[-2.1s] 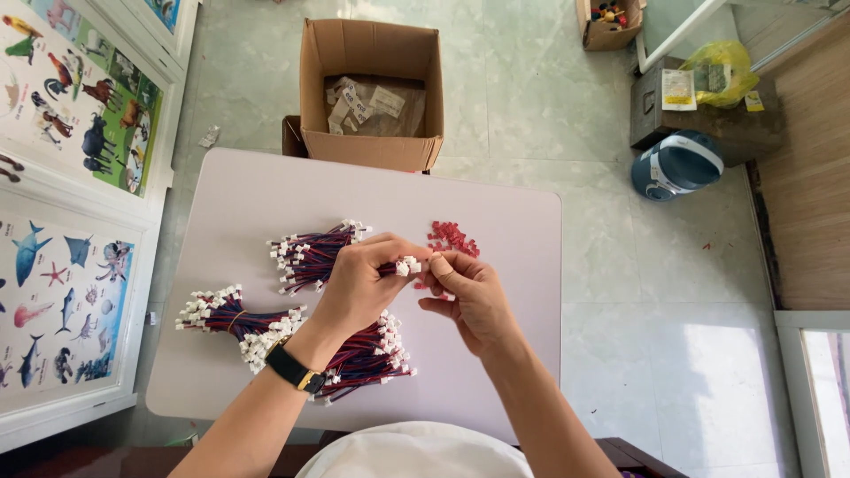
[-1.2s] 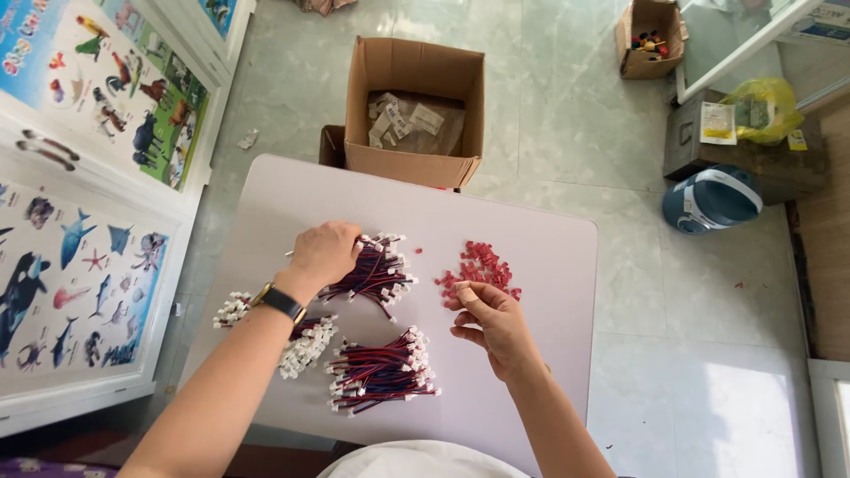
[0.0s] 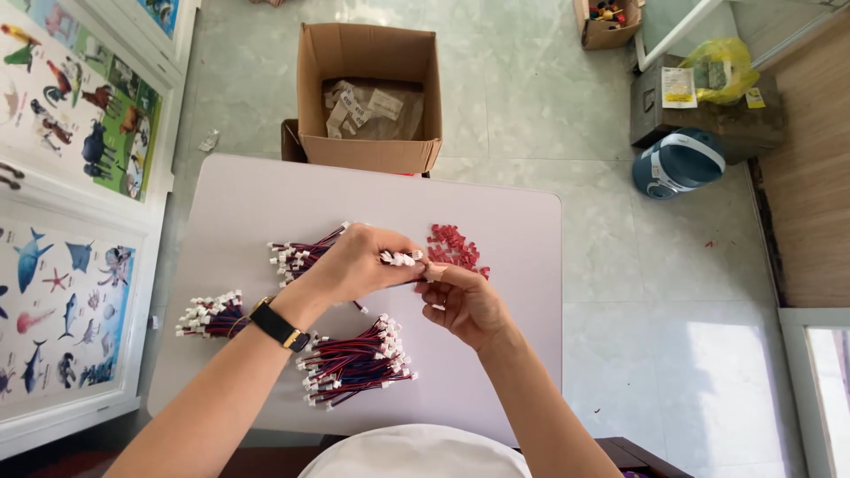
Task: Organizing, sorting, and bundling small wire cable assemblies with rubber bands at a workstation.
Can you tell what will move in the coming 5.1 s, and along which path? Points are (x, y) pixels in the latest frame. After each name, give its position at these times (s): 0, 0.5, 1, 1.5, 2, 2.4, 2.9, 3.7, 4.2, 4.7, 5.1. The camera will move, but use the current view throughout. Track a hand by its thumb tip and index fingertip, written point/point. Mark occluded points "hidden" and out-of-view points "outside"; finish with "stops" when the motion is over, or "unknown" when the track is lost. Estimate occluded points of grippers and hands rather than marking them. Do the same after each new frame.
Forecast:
bunch of wires with white connectors: (397, 258) (402, 266) (408, 276) (414, 286) (404, 285) (401, 285) (400, 296) (370, 298) (437, 282) (434, 284) (425, 280)
single red and blue wire: hidden hidden hidden hidden hidden hidden hidden (404, 296) (431, 311) hidden hidden
left hand: (419, 270)/(422, 258) (429, 277)/(432, 267) (427, 282)/(433, 264) (425, 289)/(442, 271) (429, 291)/(434, 279) (430, 287)/(428, 286) (417, 295)/(430, 274) (370, 301)/(366, 291) (428, 283)/(428, 279) (452, 294)/(456, 279) (443, 286)/(444, 276)
right hand: (434, 269)/(428, 275) (443, 276)/(427, 280) (445, 271)/(435, 283) (447, 278)/(435, 287) (445, 283)/(429, 289) (445, 285)/(425, 282) (440, 284)/(427, 293) (429, 281)/(422, 287) (454, 313)/(449, 311) (467, 289)/(463, 295) (462, 286)/(452, 285)

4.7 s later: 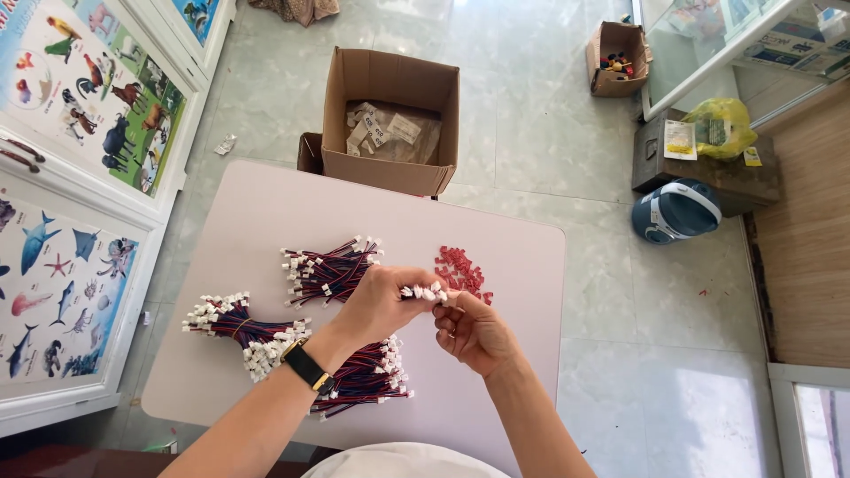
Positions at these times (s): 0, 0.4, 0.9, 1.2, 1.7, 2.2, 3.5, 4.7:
bunch of wires with white connectors: (418, 292) (409, 288) (405, 294) (409, 304) (323, 256) (360, 300) (405, 258) (414, 284)
single red and blue wire: hidden hidden hidden hidden hidden (392, 298) (403, 322) hidden
left hand: (436, 302)/(440, 287) (427, 294)/(429, 284) (422, 305)/(426, 289) (427, 309)/(422, 297) (341, 268)/(344, 257) (359, 302)/(354, 293) (401, 263)/(399, 256) (424, 304)/(418, 289)
right hand: (450, 294)/(446, 300) (445, 292)/(436, 291) (438, 292)/(432, 300) (438, 300)/(434, 305) (465, 277)/(456, 276) (413, 292)/(408, 290) (439, 311)/(433, 308) (433, 297)/(424, 301)

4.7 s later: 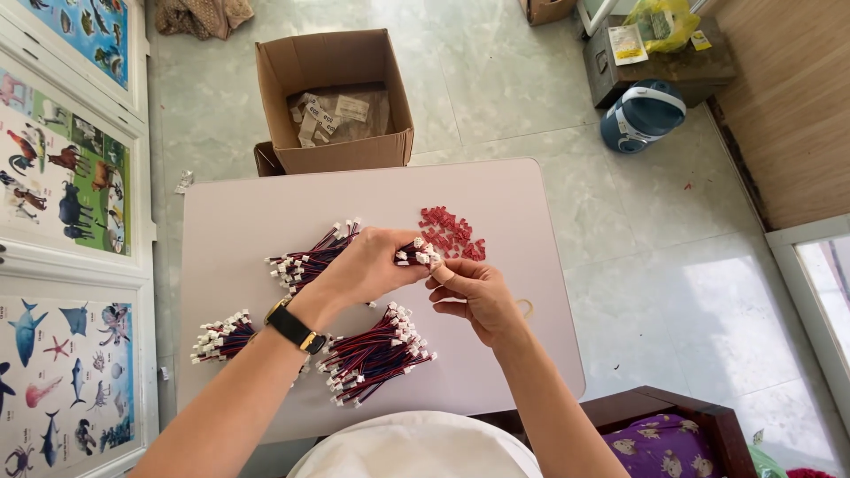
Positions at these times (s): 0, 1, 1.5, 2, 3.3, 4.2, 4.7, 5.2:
bunch of wires with white connectors: (414, 255) (407, 269) (388, 266) (374, 250) (397, 266) (393, 266) (372, 264) (350, 272)
left hand: (426, 273)/(420, 259) (416, 271)/(420, 259) (406, 270)/(404, 264) (388, 263)/(387, 271) (408, 272)/(410, 259) (407, 274)/(405, 267) (379, 272)/(389, 256) (365, 286)/(355, 281)
right hand: (440, 267)/(433, 272) (436, 262)/(427, 263) (429, 263)/(419, 272) (428, 283)/(430, 271) (426, 266)/(418, 270) (417, 269)/(409, 279) (413, 265)/(405, 273) (433, 272)/(425, 267)

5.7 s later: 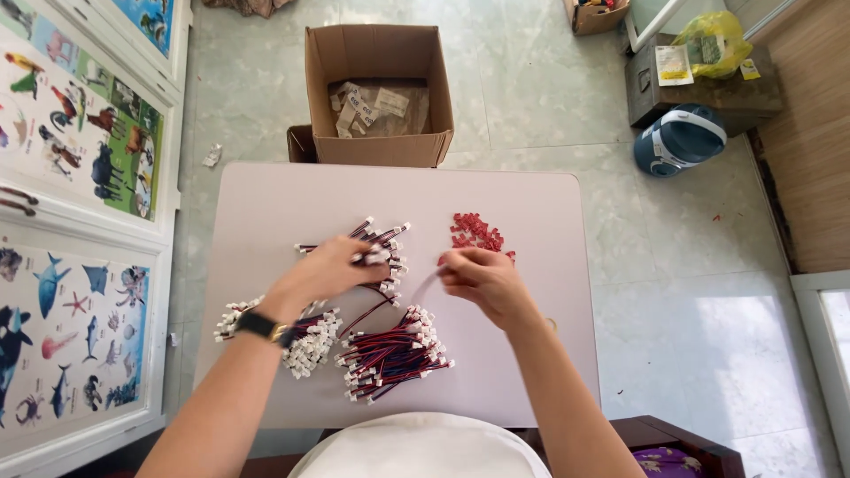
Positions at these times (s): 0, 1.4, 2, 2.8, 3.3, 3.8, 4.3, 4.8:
bunch of wires with white connectors: (372, 256) (423, 247) (419, 250) (410, 307) (451, 283) (399, 236) (399, 251) (402, 256)
single red and blue wire: hidden hidden (389, 241) (389, 241) (381, 240) (423, 259) hidden hidden
left hand: (390, 276)/(382, 273) (438, 257)/(438, 244) (438, 260)/(438, 253) (394, 316)/(395, 310) (434, 293)/(432, 289) (413, 254)/(407, 246) (420, 264)/(407, 261) (420, 267)/(411, 258)
right hand: (454, 255)/(446, 260) (457, 249)/(448, 250) (452, 254)/(441, 259) (416, 245)/(416, 228) (421, 213)/(421, 219) (450, 245)/(441, 241) (436, 260)/(435, 242) (431, 255)/(421, 261)

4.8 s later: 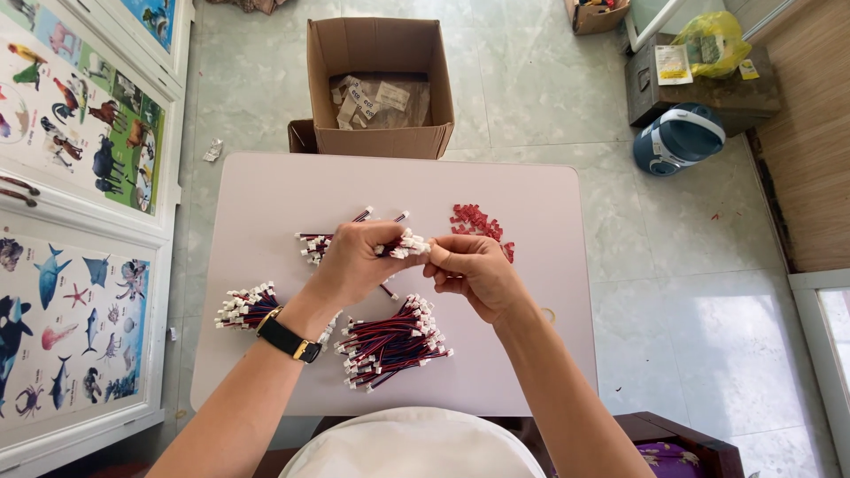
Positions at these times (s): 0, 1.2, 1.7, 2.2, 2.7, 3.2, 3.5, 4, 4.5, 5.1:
bunch of wires with white connectors: (404, 246) (427, 233) (415, 225) (430, 230) (440, 239) (422, 251) (424, 253) (420, 256) (367, 220) (367, 240)
single red and blue wire: hidden (445, 270) (451, 272) (443, 283) (409, 282) hidden hidden hidden hidden hidden
left hand: (421, 256)/(413, 248) (422, 245)/(415, 238) (415, 240)/(409, 228) (434, 251)/(430, 237) (453, 260)/(450, 244) (436, 266)/(428, 257) (432, 265)/(425, 256) (425, 267)/(425, 256) (373, 233)/(365, 221) (371, 258)/(363, 244)
right hand: (432, 246)/(423, 253) (467, 281)/(467, 270) (485, 278)/(485, 280) (477, 272)/(473, 269) (462, 257)/(451, 264) (458, 259)/(459, 242) (458, 258)/(444, 262) (449, 255)/(439, 259) (485, 242)/(475, 239) (453, 254)/(447, 246)

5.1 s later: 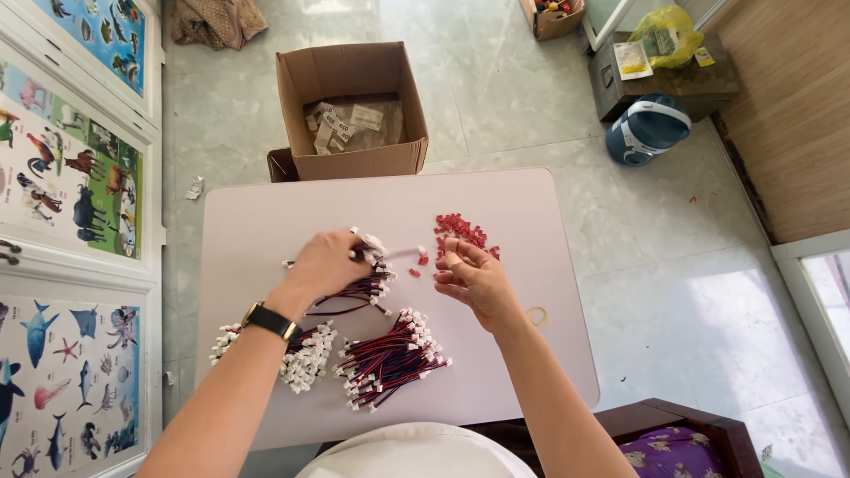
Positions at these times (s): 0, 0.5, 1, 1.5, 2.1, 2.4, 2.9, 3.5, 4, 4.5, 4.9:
bunch of wires with white connectors: (365, 250) (411, 255) (412, 257) (415, 250) (423, 257) (421, 260) (407, 251) (393, 289) (436, 265) (439, 277) (436, 280)
single red and blue wire: (401, 252) (428, 289) (404, 299) (411, 290) hidden hidden hidden hidden hidden hidden hidden
left hand: (369, 266)/(362, 254) (406, 269)/(403, 259) (417, 273)/(411, 257) (436, 265)/(424, 262) (432, 270)/(436, 256) (437, 269)/(435, 258) (408, 264)/(416, 251) (390, 302)/(388, 289) (434, 272)/(422, 263) (447, 290)/(451, 275) (445, 289)/(449, 272)
right hand: (448, 255)/(442, 249) (455, 295)/(454, 302) (442, 272)/(437, 282) (444, 261)/(444, 269) (449, 262)/(438, 268) (449, 259)/(442, 265) (448, 255)/(440, 258) (442, 288)/(434, 279) (465, 304)/(460, 303) (465, 286)/(455, 295) (464, 276)/(465, 282)

